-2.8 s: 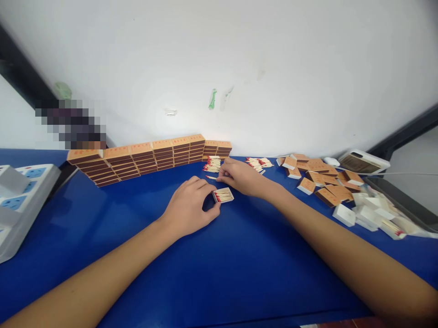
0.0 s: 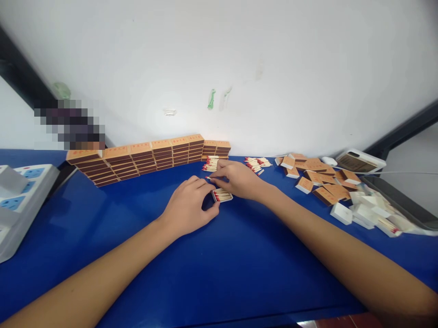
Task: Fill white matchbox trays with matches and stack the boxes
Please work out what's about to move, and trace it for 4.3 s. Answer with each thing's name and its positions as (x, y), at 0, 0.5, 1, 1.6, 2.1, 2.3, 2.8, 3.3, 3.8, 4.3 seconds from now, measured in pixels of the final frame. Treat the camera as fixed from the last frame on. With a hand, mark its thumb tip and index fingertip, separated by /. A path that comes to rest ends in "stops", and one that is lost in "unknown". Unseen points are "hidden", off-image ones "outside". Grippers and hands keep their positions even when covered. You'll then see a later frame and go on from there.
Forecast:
red-tipped match: hidden hidden hidden hidden hidden (210, 171) (210, 172) (216, 176) (224, 179) (226, 179)
left hand: (216, 201)/(217, 197) (217, 201)/(217, 196) (216, 201)/(217, 194) (208, 195)/(211, 189) (208, 194)/(212, 188) (209, 195)/(213, 189) (209, 194)/(212, 189) (209, 195)/(212, 189) (212, 197)/(216, 190) (213, 197)/(215, 189)
right hand: (213, 180)/(212, 185) (213, 178)/(213, 180) (216, 174)/(218, 176) (218, 182)/(221, 186) (221, 173)/(219, 175) (216, 170)/(213, 172) (215, 172)/(211, 174) (223, 175)/(223, 178) (233, 177)/(233, 181) (234, 177)/(234, 180)

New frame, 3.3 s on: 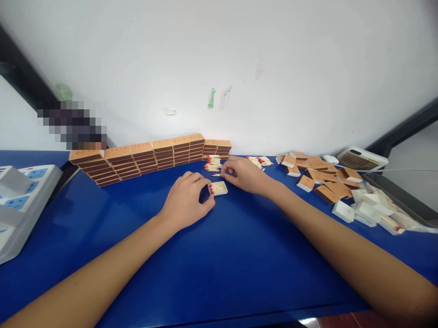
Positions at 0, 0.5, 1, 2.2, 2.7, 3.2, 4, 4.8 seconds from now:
red-tipped match: (217, 175) (225, 178) (226, 177) (225, 177) (224, 177) (225, 177) (223, 177) (219, 185)
right hand: (224, 174)/(224, 177) (234, 176)/(233, 180) (235, 175)/(235, 179) (230, 175)/(232, 178) (227, 177)/(229, 179) (235, 175)/(234, 177) (226, 176)/(230, 179) (226, 175)/(227, 177)

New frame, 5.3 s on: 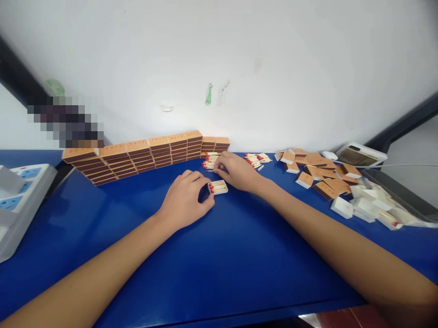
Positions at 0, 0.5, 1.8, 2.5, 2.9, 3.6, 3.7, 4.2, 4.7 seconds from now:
red-tipped match: (211, 169) (211, 169) (217, 181) (217, 182) (216, 182) (215, 185) (215, 185) (216, 184) hidden
right hand: (216, 169)/(217, 172) (217, 169)/(213, 170) (224, 180)/(227, 183) (223, 180)/(225, 183) (222, 181)/(223, 185) (220, 185)/(219, 187) (220, 185)/(219, 188) (221, 183)/(220, 185) (222, 185)/(216, 189)

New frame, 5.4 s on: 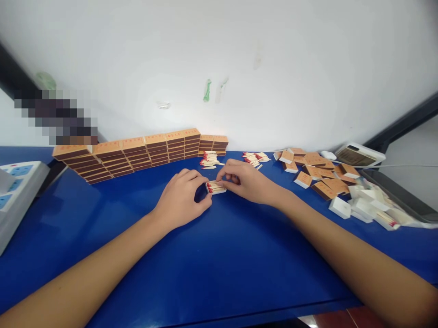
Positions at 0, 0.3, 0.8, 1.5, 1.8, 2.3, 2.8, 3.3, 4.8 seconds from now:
white matchbox tray: (216, 188) (217, 187) (217, 187) (217, 186) (217, 185) (211, 175) (212, 170) (213, 169) (215, 168)
orange matchbox sleeve: (221, 138) (221, 138) (221, 138) (220, 137) (221, 136) (234, 135) (231, 164) (232, 164) (236, 162)
left hand: (210, 193)/(211, 185) (213, 193)/(212, 187) (211, 192)/(212, 186) (213, 193)/(213, 184) (211, 191)/(212, 183) (207, 182)/(205, 173) (206, 179)/(203, 168) (209, 179)/(204, 167) (209, 178)/(206, 166)
right hand: (221, 181)/(220, 184) (220, 180)/(221, 182) (219, 182)/(219, 183) (222, 138)/(233, 147) (227, 137)/(236, 145) (236, 138)/(240, 143) (231, 168)/(237, 170) (235, 168)/(237, 171) (241, 165)/(234, 157)

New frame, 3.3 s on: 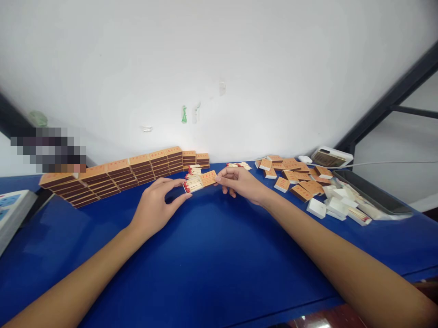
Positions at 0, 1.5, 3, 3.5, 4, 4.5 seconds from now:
white matchbox tray: (193, 184) (194, 183) (196, 187) (197, 192) (201, 204) (198, 197)
orange matchbox sleeve: (209, 179) (210, 177) (214, 181) (214, 185) (211, 194) (208, 192)
left hand: (190, 194)/(186, 183) (190, 193)/(187, 182) (193, 196)/(189, 183) (194, 200)/(198, 185) (206, 222)/(202, 187) (203, 209)/(198, 182)
right hand: (212, 182)/(217, 183) (215, 179)/(213, 171) (218, 168)/(210, 177) (216, 170)/(211, 181) (213, 177)/(206, 187) (210, 175)/(205, 189)

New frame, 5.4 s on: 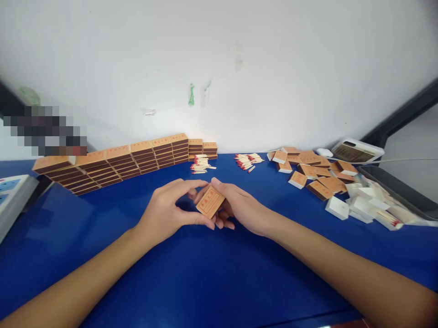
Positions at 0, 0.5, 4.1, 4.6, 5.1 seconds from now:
orange matchbox sleeve: (210, 202) (192, 169) hidden hidden (54, 157)
left hand: (216, 225)/(209, 185) (185, 179)/(181, 164) unknown
right hand: (208, 177)/(198, 202) (214, 179)/(211, 182) (219, 187)/(221, 192) stops

